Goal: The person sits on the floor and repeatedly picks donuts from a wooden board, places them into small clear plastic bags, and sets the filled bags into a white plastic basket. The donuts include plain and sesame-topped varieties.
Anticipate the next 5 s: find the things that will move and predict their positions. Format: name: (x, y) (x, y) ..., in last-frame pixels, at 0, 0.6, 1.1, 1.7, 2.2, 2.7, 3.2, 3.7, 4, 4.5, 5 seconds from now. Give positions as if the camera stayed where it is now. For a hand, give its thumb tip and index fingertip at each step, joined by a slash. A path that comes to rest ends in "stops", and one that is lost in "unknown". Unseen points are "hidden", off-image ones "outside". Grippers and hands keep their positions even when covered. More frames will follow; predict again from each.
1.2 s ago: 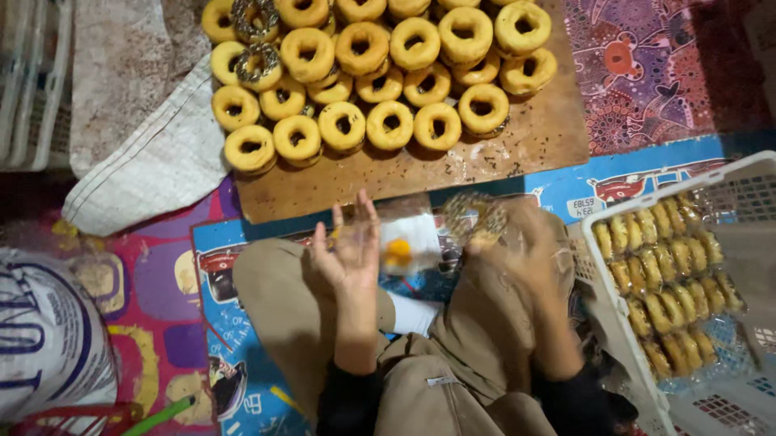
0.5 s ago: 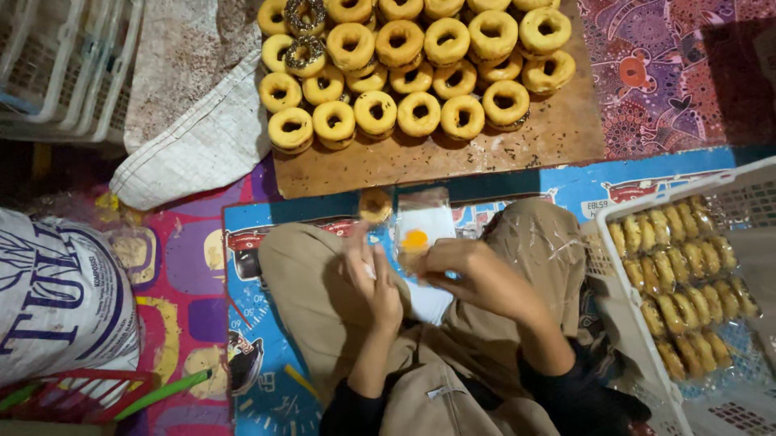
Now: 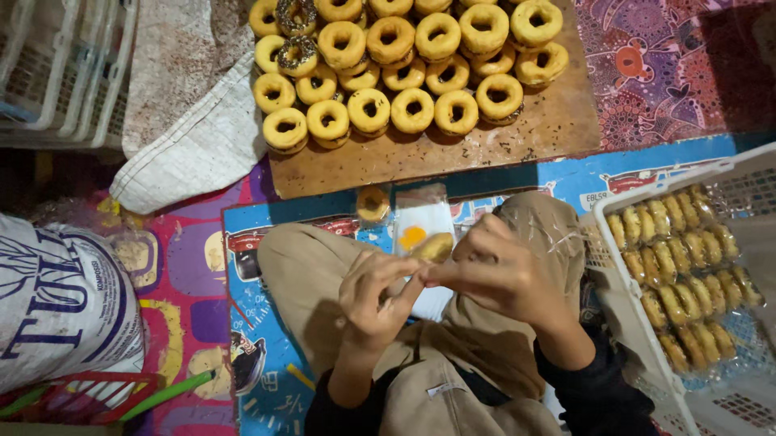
sprinkle-topped donut: (430, 249) (375, 270) (349, 256) (379, 231) (635, 287) outside hidden hidden hidden hidden hidden
clear plastic bag with yellow logo: (424, 256) (373, 259) (347, 257) (379, 231) (635, 287) outside hidden hidden hidden hidden hidden
donut in clear wrapper: (372, 203) (372, 203) (372, 203) (392, 217) (696, 269) outside hidden hidden hidden hidden hidden
clear plastic bag with yellow logo: hidden hidden hidden hidden hidden hidden hidden (423, 226) (418, 223) (441, 215) (349, 227)
left hand: (429, 268)/(413, 261) (347, 222)/(344, 226) (332, 255)/(312, 248) (377, 206)/(374, 215) (533, 283)/(544, 263) (473, 237)/(479, 234) (423, 269)/(411, 248) (421, 255)/(397, 231) (413, 236)/(392, 224) (415, 238)/(417, 223) (324, 225)/(337, 218)
right hand: (444, 282)/(434, 268) (402, 257)/(394, 221) (357, 261)/(370, 275) (367, 230)/(392, 209) (618, 301)/(638, 259) (768, 351)/outside (711, 299)/(703, 282) (410, 233)/(410, 222) (423, 227)/(423, 230) (434, 266)/(449, 229) (437, 138)/(467, 103)

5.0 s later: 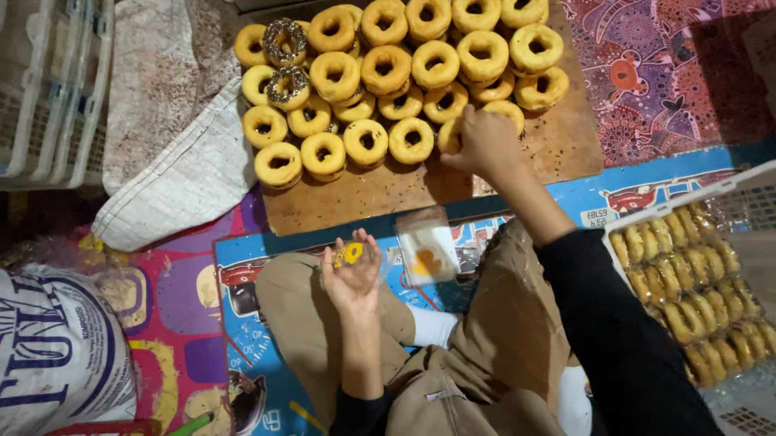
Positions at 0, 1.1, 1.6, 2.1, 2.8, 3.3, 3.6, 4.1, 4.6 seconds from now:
clear plastic bag with yellow logo: (352, 256) (450, 327) (462, 331) (394, 320) (377, 245) stops
sprinkle-topped donut: (455, 137) (461, 320) (452, 303) (389, 321) (376, 245) stops
clear plastic bag with yellow logo: hidden hidden hidden hidden (428, 260) (424, 245) (435, 254) (355, 270) (377, 254)
sprinkle-topped donut: (503, 116) (503, 116) (503, 116) (503, 116) (503, 116) (503, 116) (503, 116) (498, 125) (425, 278)
left hand: (325, 251)/(338, 242) (420, 293)/(427, 276) (436, 321)/(428, 315) (360, 280)/(354, 282) (363, 244)/(350, 249) (432, 246)/(439, 240) (408, 281)/(398, 248) (332, 258)/(336, 252) (352, 250)/(358, 233)
right hand: (439, 159)/(468, 122) (457, 316)/(447, 297) (458, 339)/(448, 332) (428, 323)/(414, 281) (428, 234)/(422, 222) (439, 267)/(436, 263) (439, 298)/(446, 254) (479, 130)/(523, 114) (437, 306)/(445, 277)

